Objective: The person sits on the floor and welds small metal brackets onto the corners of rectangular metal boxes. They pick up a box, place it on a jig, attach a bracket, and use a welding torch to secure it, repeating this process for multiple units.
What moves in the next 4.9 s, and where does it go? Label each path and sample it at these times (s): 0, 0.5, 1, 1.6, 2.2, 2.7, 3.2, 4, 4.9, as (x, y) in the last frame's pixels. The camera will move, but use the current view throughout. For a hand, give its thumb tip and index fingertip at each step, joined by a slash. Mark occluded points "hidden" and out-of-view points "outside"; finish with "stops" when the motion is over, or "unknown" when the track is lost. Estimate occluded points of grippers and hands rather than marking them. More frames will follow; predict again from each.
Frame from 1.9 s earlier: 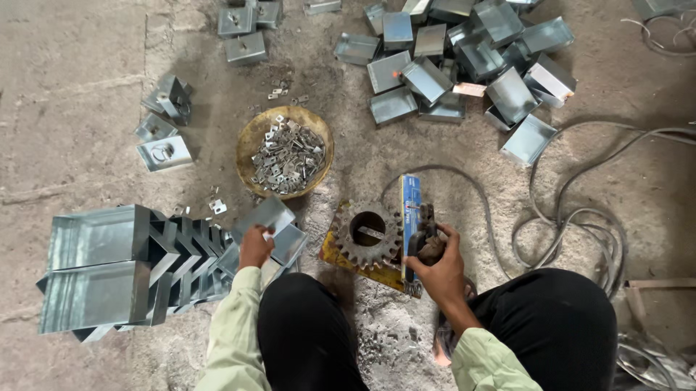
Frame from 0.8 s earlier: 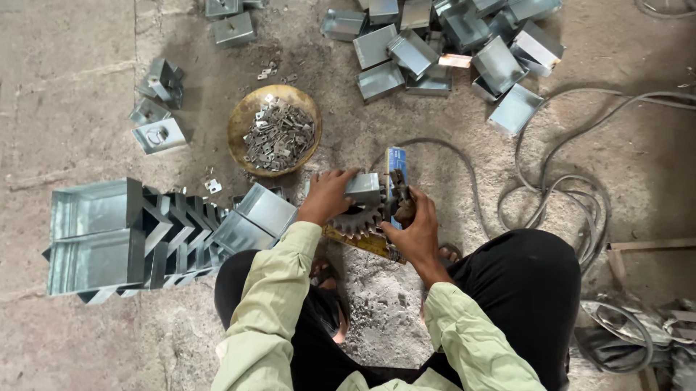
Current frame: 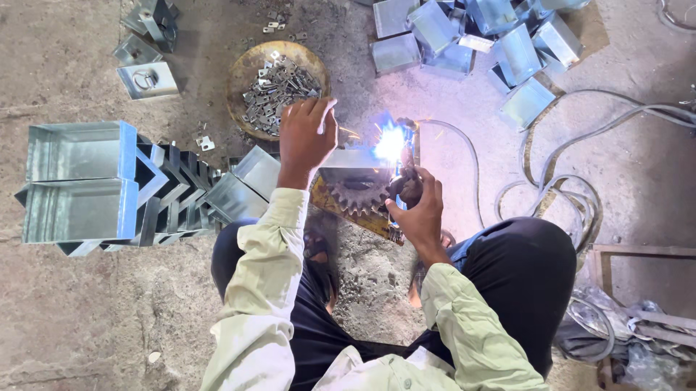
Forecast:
rectangular metal box: (358, 165) (358, 165) (358, 165) (358, 165) (350, 127) (350, 148) (348, 145) (351, 150) (357, 163)
left hand: (329, 113)/(330, 99) (327, 109)/(329, 99) (328, 107)/(332, 93) (356, 148)/(348, 122) (349, 131)/(340, 125) (347, 147)/(350, 147) (339, 149)/(342, 151) (345, 149)/(350, 152) (369, 155)/(373, 145)
right hand: (389, 200)/(415, 166) (387, 200)/(416, 166) (388, 199)/(416, 168) (399, 192)/(435, 164) (391, 196)/(425, 164) (385, 197)/(412, 162) (385, 196)/(413, 165) (393, 192)/(427, 162) (394, 193)/(426, 162)

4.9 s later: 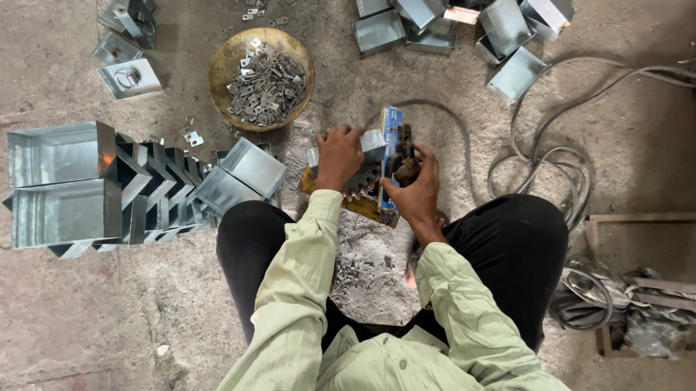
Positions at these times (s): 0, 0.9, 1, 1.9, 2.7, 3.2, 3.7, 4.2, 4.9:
welding electrode holder: (405, 160) (399, 159) (399, 160) (400, 155) (398, 160) (400, 162) (408, 156) (404, 156) (391, 165)
rectangular metal box: (347, 149) (346, 154) (346, 154) (346, 154) (346, 154) (346, 154) (346, 149) (336, 123) (339, 135)
left hand: (359, 139)/(362, 129) (313, 118)/(312, 102) (316, 119)/(315, 103) (319, 119)/(317, 102) (320, 121)/(320, 107) (321, 118)/(317, 97) (358, 162)/(349, 125) (332, 124)/(333, 123) (332, 138)/(339, 138)
right hand: (385, 177)/(416, 144) (378, 178)/(407, 143) (379, 179)/(408, 143) (384, 177)/(413, 147) (378, 181)/(405, 145) (381, 176)/(408, 147) (388, 174)/(420, 141) (383, 176)/(416, 141) (372, 182)/(400, 148)

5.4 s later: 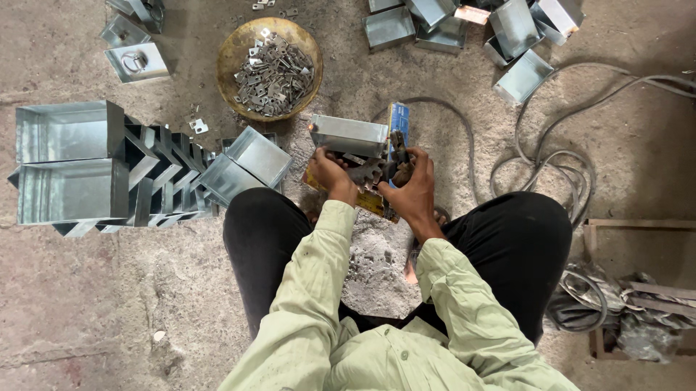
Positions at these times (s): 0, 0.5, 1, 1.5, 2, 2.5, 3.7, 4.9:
welding electrode holder: (400, 164) (402, 169) (401, 168) (433, 154) (459, 164) (461, 168) (446, 170) (436, 173)
rectangular metal box: (349, 136) (347, 134) (348, 134) (348, 137) (349, 137) (356, 94) outside outside
rectangular metal box: (259, 155) (259, 155) (259, 155) (259, 155) (259, 155) (259, 155) (263, 166) (352, 142)
left hand: (318, 146)/(326, 149) (312, 151)/(321, 148) (315, 152)/(319, 150) (310, 156)/(309, 160) (324, 140)/(329, 142) (376, 76)/(371, 75) (294, 196)/(288, 182) (346, 145)/(353, 130)
right hand: (383, 181)/(410, 148) (387, 179)/(416, 151) (384, 182)/(409, 154) (409, 168)/(444, 142) (482, 151)/(454, 152) (476, 154)/(468, 151) (448, 169)/(453, 152) (428, 177)/(450, 163)

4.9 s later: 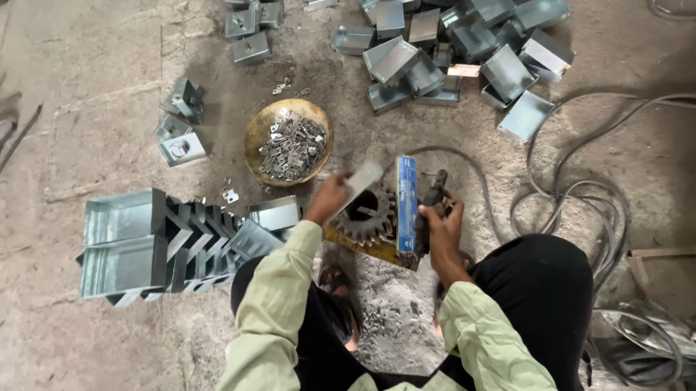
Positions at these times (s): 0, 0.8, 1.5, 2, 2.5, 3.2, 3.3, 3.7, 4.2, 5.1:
welding electrode holder: (431, 204) (400, 201) (395, 201) (395, 199) (396, 203) (409, 197) (408, 195) (397, 198) (395, 197) (402, 189)
rectangular metal box: (355, 187) (348, 195) (348, 195) (348, 195) (348, 195) (355, 188) (356, 161) (347, 176) (349, 177) (354, 179)
left hand: (350, 190)/(354, 176) (347, 164)/(347, 158) (334, 167)/(330, 159) (325, 164)/(322, 161) (323, 161)/(320, 158) (359, 198)/(360, 183) (359, 173)/(347, 162) (345, 176)/(338, 172) (337, 178)/(342, 181) (321, 191)/(331, 194)
right hand: (423, 209)/(443, 193) (383, 219)/(409, 189) (381, 217)/(401, 191) (382, 219)/(402, 189) (384, 222)/(399, 195) (391, 211)/(420, 185) (390, 210)/(419, 185) (379, 215)/(404, 184) (378, 214)/(401, 184) (386, 206)/(410, 179)

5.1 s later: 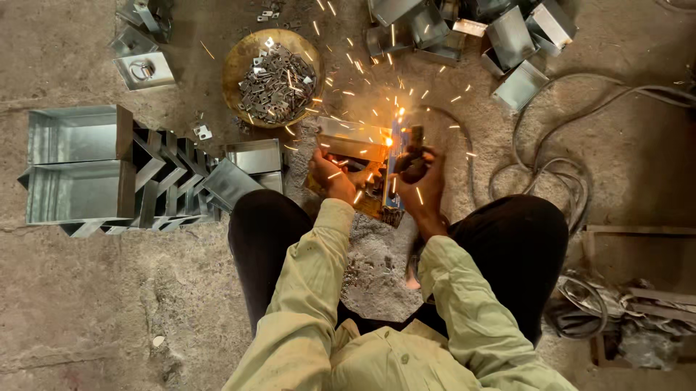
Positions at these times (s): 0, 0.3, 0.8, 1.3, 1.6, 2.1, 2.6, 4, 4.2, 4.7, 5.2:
welding electrode holder: (413, 159) (417, 158) (418, 158) (419, 164) (413, 161) (411, 160) (407, 160) (444, 152) (464, 174) (453, 176) (441, 174)
rectangular metal box: (353, 139) (353, 138) (345, 136) (357, 147) (357, 149) (358, 152) (358, 152) (358, 152) (358, 152) (358, 152) (359, 102)
left hand: (316, 147)/(326, 152) (340, 134)/(350, 140) (350, 162)/(358, 158) (364, 140)/(372, 134) (363, 135)/(361, 124) (317, 122)/(314, 114) (303, 123)/(301, 115) (284, 113)/(282, 104) (318, 104)/(308, 83) (353, 109)/(340, 94) (362, 125)/(347, 112)
right hand: (392, 174)/(422, 150) (397, 171)/(431, 148) (396, 173)/(432, 149) (397, 176)/(430, 150) (393, 175)/(424, 146) (390, 175)/(419, 144) (388, 177)/(413, 146) (438, 156)/(443, 151) (489, 163)/(466, 164) (465, 164)/(445, 167) (450, 163)/(451, 156)

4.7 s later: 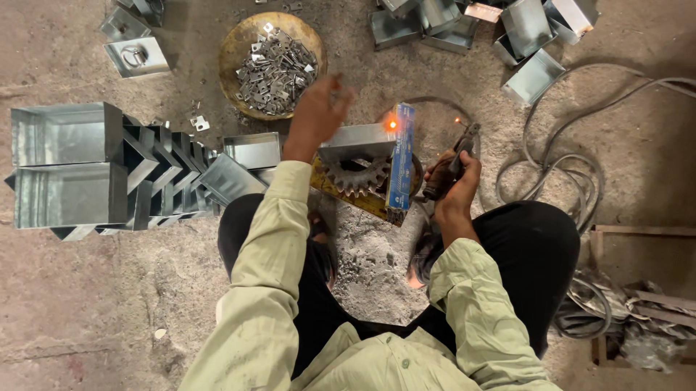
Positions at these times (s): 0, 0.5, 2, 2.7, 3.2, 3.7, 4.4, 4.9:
welding electrode holder: (455, 165) (443, 163) (407, 150) (405, 156) (405, 155) (409, 157) (421, 150) (421, 158)
rectangular metal box: (357, 141) (359, 84) (354, 120) (354, 122) (355, 122) (355, 121) (350, 99) (445, 3)
left hand: (352, 91)/(340, 75) (362, 109)/(347, 95) (338, 122)/(346, 127) (326, 128)/(338, 131) (324, 132)/(335, 136) (322, 130)/(334, 130) (353, 72)/(351, 76) (265, 92)/(263, 87)
right hand: (468, 153)/(447, 155) (452, 152)/(454, 144) (388, 170)/(418, 143) (385, 174)/(413, 144) (385, 174)/(413, 144) (386, 172)/(414, 144) (398, 163)/(436, 141) (399, 172)/(433, 148)

